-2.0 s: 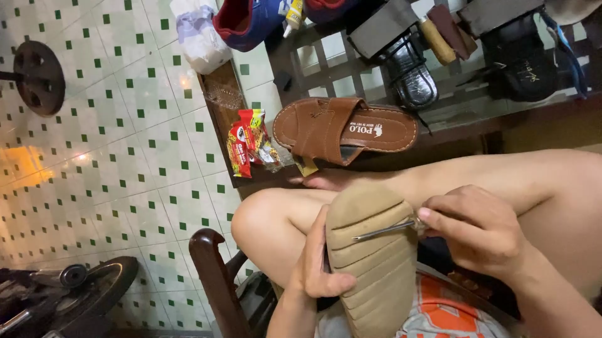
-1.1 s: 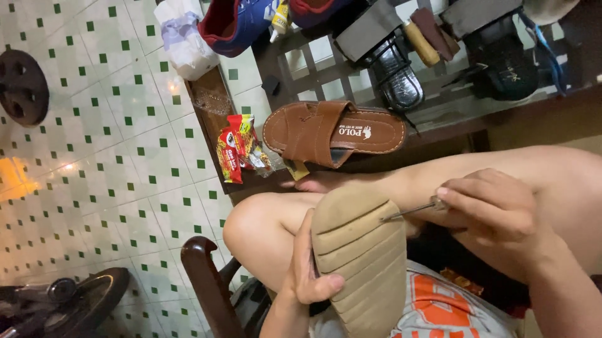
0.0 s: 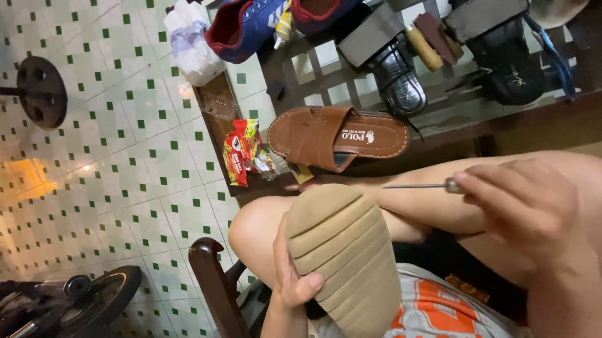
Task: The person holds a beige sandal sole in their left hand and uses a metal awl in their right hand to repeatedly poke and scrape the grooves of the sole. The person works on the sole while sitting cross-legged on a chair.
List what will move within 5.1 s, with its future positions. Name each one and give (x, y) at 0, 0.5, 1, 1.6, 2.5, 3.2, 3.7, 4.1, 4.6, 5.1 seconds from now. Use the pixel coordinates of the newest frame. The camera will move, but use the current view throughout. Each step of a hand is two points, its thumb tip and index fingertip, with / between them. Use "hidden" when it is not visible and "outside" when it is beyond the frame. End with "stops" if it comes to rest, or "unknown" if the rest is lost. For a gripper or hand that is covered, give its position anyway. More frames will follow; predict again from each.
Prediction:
beige-soled sandal: (346, 258) (343, 235) (351, 243) (348, 248) (356, 252) (338, 253) (342, 259) (346, 259) stops
metal awl with wooden handle: (447, 186) (370, 220) (391, 215) (398, 221) (385, 221) (413, 192) (421, 169) (402, 215) (411, 202) (427, 216)
left hand: (318, 280)/(312, 205) (344, 274)/(310, 228) (339, 283)/(322, 227) (333, 297)/(304, 250) (343, 298)/(308, 248) (322, 298)/(285, 268) (331, 304)/(289, 272) (331, 305)/(293, 269) (325, 301)/(286, 269) (320, 295)/(295, 262)
right hand: (471, 194)/(460, 178) (382, 219)/(371, 206) (397, 209)/(393, 203) (409, 211)/(406, 200) (390, 212)/(388, 208) (406, 194)/(427, 183) (432, 165)/(430, 164) (398, 207)/(406, 212) (408, 198)/(421, 192) (443, 212)/(447, 203)

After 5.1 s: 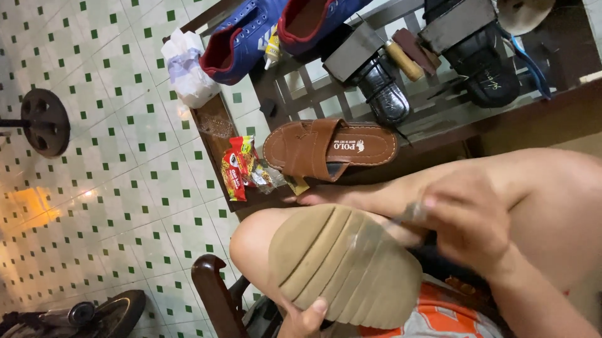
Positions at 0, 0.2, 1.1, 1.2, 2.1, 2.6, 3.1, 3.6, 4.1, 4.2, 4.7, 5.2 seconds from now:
beige-soled sandal: (345, 267) (353, 268) (356, 260) (350, 254) (328, 239) (324, 224) (329, 228) (336, 240) (338, 241) (336, 236) (340, 239) (340, 243)
metal awl with wooden handle: (408, 215) (382, 232) (390, 196) (411, 170) (426, 184) (366, 214) (373, 201) (363, 213) (365, 216) (355, 231) (362, 228) (373, 216)
left hand: (318, 305)/(293, 272) (328, 309)/(295, 264) (326, 283)/(313, 220) (322, 278)/(304, 223) (319, 272)/(304, 219) (336, 254)/(310, 211) (336, 261)/(308, 212) (332, 272)/(308, 221) (336, 275)/(314, 222) (335, 271)/(317, 223) (337, 273)/(318, 227) (332, 281)/(312, 227)
right hand: (423, 211)/(425, 202) (388, 226)/(382, 221) (391, 193)/(393, 186) (431, 165)/(420, 163) (445, 189)/(436, 171) (381, 213)/(365, 204) (394, 197)/(372, 191) (375, 205)/(359, 199) (373, 212)/(361, 203) (367, 221)/(352, 218) (369, 213)/(356, 211) (377, 204)/(369, 199)

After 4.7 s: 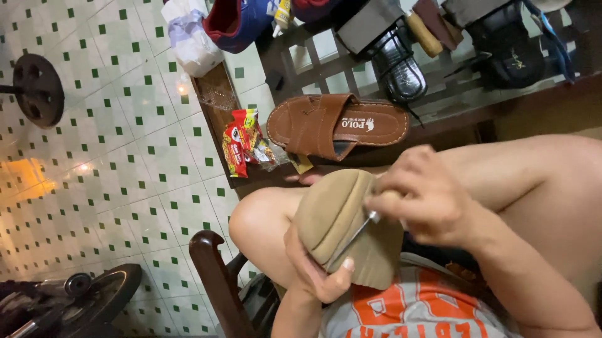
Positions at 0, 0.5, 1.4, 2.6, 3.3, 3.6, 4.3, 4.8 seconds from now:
beige-soled sandal: (348, 228) (348, 233) (355, 236) (359, 234) (350, 219) (371, 203) (363, 162) (362, 159)
metal awl with wooden handle: (373, 218) (384, 206) (394, 196) (392, 197) (384, 185) (414, 142) (388, 134) (404, 116)
left hand: (344, 263)/(325, 215) (339, 271)/(319, 215) (344, 268)/(328, 213) (345, 267)/(328, 213) (331, 257)/(298, 197) (356, 233)/(350, 145) (347, 192)/(340, 113) (346, 188)/(332, 109)
right hand: (380, 202)/(367, 201) (389, 194)/(381, 188) (399, 194)/(393, 182) (402, 191)/(393, 180) (406, 168)/(386, 162) (439, 130)/(415, 120) (406, 121)/(390, 109) (417, 98)/(406, 97)

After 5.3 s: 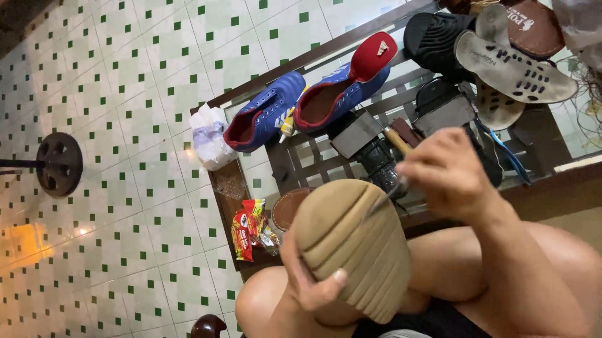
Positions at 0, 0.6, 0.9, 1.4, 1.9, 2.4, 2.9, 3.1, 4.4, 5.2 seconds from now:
beige-soled sandal: (353, 247) (348, 245) (339, 247) (341, 244) (349, 245) (344, 243) (336, 241) (333, 243) (341, 247) (339, 245)
metal awl with wooden handle: (396, 189) (387, 191) (434, 152) (407, 154) (384, 188) (375, 210) (375, 207) (396, 166) (364, 224) (383, 224)
left hand: (337, 278)/(319, 213) (327, 270)/(317, 207) (318, 270)/(293, 211) (319, 269)/(301, 209) (333, 270)/(318, 211) (323, 266)/(303, 211) (314, 267)/(280, 218) (306, 271)/(278, 222) (290, 247)/(293, 211) (283, 243)/(288, 213)
right hand: (408, 171)/(397, 170) (403, 181)/(387, 178) (451, 145)/(436, 142) (413, 147)/(406, 148) (397, 179)/(386, 176) (384, 201)/(377, 196) (382, 201)/(377, 194) (409, 168)/(398, 157) (373, 212)/(366, 208) (390, 211)/(387, 210)

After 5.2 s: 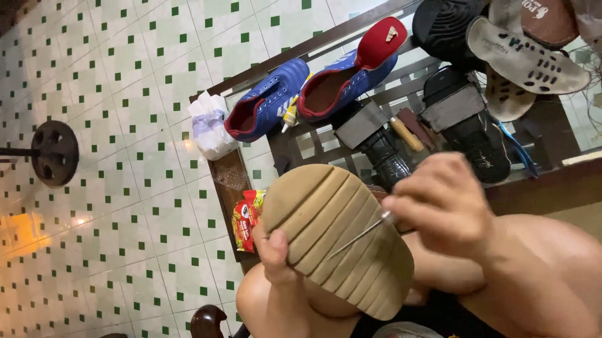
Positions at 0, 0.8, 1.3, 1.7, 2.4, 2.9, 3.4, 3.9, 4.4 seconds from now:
metal awl with wooden handle: (385, 219) (386, 185) (406, 176) (371, 216) (369, 218) (370, 220) (376, 224) (371, 206) (376, 202)
left hand: (280, 236)/(285, 204) (281, 242)/(284, 209) (270, 252)/(274, 212) (278, 249)/(279, 213) (289, 246)/(293, 214) (289, 249)/(294, 215) stops
right hand: (393, 205)/(389, 203) (389, 167)/(388, 170) (418, 170)/(412, 161) (380, 209)/(374, 199) (375, 214)/(371, 201) (378, 214)/(371, 202) (382, 221)/(378, 207) (383, 198)/(375, 188) (386, 197)/(380, 185)

